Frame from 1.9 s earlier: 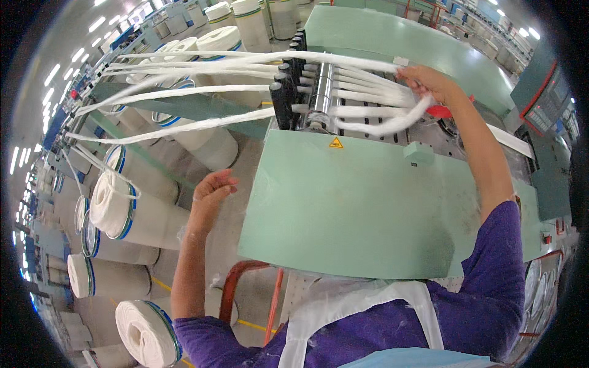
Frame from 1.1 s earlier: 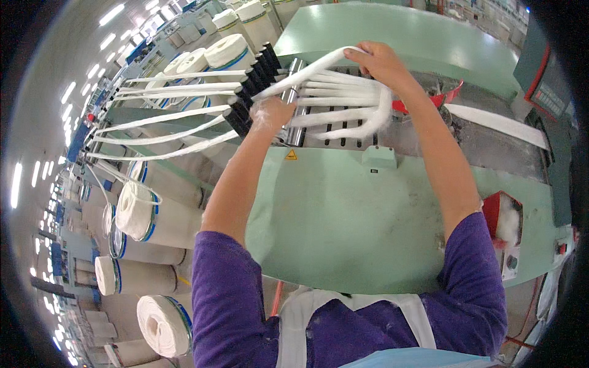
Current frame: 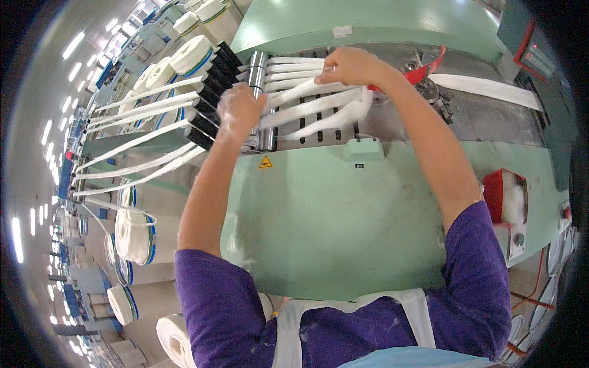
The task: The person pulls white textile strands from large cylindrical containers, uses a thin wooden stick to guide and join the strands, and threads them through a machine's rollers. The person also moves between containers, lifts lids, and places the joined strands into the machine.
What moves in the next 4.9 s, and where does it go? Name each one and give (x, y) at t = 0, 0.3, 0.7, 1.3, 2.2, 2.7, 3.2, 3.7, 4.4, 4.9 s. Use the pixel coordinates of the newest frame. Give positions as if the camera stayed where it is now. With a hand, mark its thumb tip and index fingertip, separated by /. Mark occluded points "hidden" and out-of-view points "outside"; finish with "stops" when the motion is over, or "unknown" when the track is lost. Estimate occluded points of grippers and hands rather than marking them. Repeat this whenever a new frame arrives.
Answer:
white cotton sliver strand: (294, 92) (318, 89) (299, 100) (298, 91) stops
torn wad of white sliver: hidden hidden (385, 38) (273, 157) (436, 254) (436, 207) (433, 204) (436, 204) (436, 206) (430, 209)
left hand: (275, 101)/(250, 96) (324, 121)/(291, 98) (360, 119)/(346, 90) (287, 137)/(318, 124) (427, 259)/(443, 244) (429, 220)/(430, 204) (426, 217)/(425, 202) (430, 217)/(427, 202) (429, 219)/(428, 202) (426, 221)/(424, 206)
right hand: (318, 84)/(333, 76) (339, 55)/(345, 49) outside (320, 159)/(317, 141) (564, 216)/(571, 202) (559, 190)/(563, 179) unknown

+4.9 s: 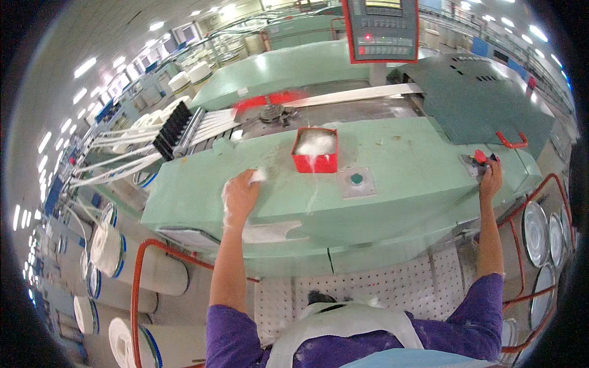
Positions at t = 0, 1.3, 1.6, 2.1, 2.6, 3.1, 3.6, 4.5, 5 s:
torn wad of white sliver: (259, 175) (292, 275) (305, 310) (308, 347) outside hidden hidden hidden hidden
left hand: (256, 182)/(254, 173) (297, 282)/(274, 263) (312, 341)/(297, 341) outside outside outside outside outside outside
right hand: (489, 168)/(489, 161) (292, 267)/(286, 275) (303, 308)/(300, 310) (326, 348)/(326, 348) (301, 367)/(300, 365) outside outside outside (135, 354)/(137, 353)

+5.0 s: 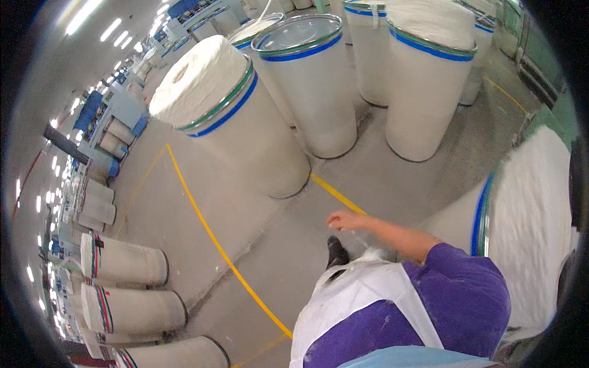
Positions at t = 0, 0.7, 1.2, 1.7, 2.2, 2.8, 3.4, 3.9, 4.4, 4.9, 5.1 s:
empty sliver can with metal top plate: (313, 87) (310, 77) (313, 76) (328, 91) (326, 109) (325, 152) (304, 172) (255, 202) (213, 196) (205, 203) (202, 208)
full can heaped with white sliver: (235, 124) (225, 101) (221, 99) (226, 99) (212, 102) stops
left hand: (311, 324)/(311, 324) (233, 102)/(225, 101) (231, 100)/(223, 104) (235, 97)/(227, 94) (267, 130)/(267, 120) (374, 195)/(366, 192) (251, 242)/(241, 239) (281, 305)/(267, 278) (215, 251)/(203, 236) (172, 241)/(170, 227) (170, 236)/(169, 224)
right hand: (330, 227)/(328, 224) (292, 57)/(290, 48) (286, 64)/(287, 61) (355, 76)/(356, 68) (383, 102)/(378, 94) (370, 77)/(366, 75) (371, 139)/(367, 136) (333, 242)/(292, 228) (221, 232)/(217, 228) (212, 178)/(204, 177) (199, 182)/(195, 180)

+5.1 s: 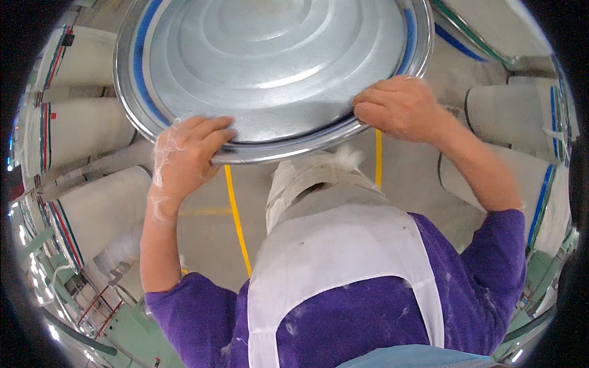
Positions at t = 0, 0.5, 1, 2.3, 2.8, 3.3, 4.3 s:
empty sliver can with metal top plate: (274, 74) outside outside hidden hidden hidden hidden
left hand: (214, 148)/(225, 124) outside unknown
right hand: (369, 105)/(370, 100) outside unknown

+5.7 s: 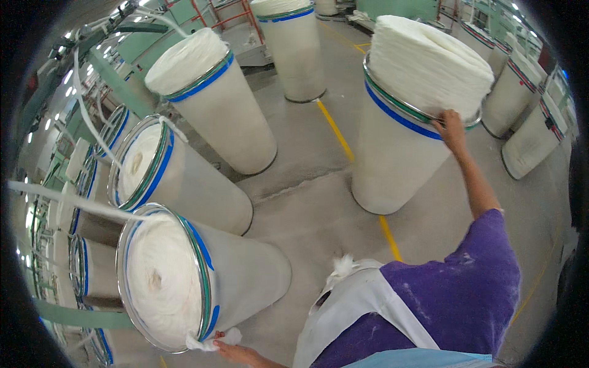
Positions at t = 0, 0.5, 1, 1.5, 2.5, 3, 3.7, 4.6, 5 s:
full can heaped with white sliver: (414, 115) (409, 115) (401, 159) (403, 182) (389, 212) (369, 259) (363, 263) stops
short white sliver tail: (214, 341) (222, 333) (229, 329) (229, 325) (234, 326) (223, 335) (223, 341) (225, 339) (228, 343)
long white sliver end: hidden hidden hidden hidden hidden (399, 363) (413, 360) (278, 338) (315, 282)
left hand: (213, 342)/(218, 336) (221, 329)/(225, 323) (235, 329)/(244, 322) (232, 323)/(240, 317) (241, 335)/(251, 331) (230, 343)/(237, 336) (225, 344)/(233, 334) (236, 349)/(244, 342) (233, 353)/(246, 343)
right hand: (435, 122)/(442, 117) (441, 127)/(451, 128) (380, 151)/(392, 144) (423, 209)/(431, 198) (377, 281)/(384, 272) (269, 308)/(269, 293) (421, 366)/(425, 348) outside/(429, 361) (286, 301)/(271, 291)

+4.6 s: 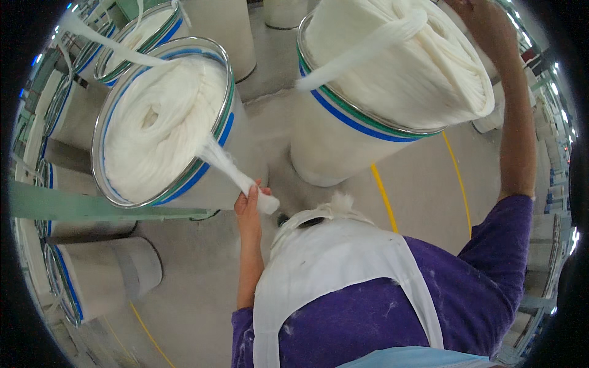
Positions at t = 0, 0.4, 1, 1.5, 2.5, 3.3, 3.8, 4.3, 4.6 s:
short white sliver tail: (237, 177) (243, 177) (245, 177) (247, 174) (229, 168) (237, 163) (235, 160) (234, 159) (230, 164)
long white sliver end: (364, 51) (362, 59) (367, 134) (365, 129) (361, 120) (367, 119) (360, 121) stops
thin wooden stick: hidden hidden hidden hidden hidden (317, 172) (309, 177) (308, 178) (307, 159)
left hand: (252, 187)/(258, 183) (251, 187)/(263, 179) (274, 190)/(280, 184) (280, 188)/(279, 178) (257, 176)/(249, 158) (263, 164)/(261, 146) (260, 157)/(257, 142) (261, 160)/(259, 158) (266, 161)/(261, 153)
right hand: (450, 2)/(459, 13) (329, 90)/(316, 78) (291, 187)/(291, 180) (297, 179)/(298, 167) (278, 239)/(273, 233) (339, 197)/(330, 186) (333, 206)/(324, 195) (331, 208)/(319, 194) (351, 159)/(339, 159)

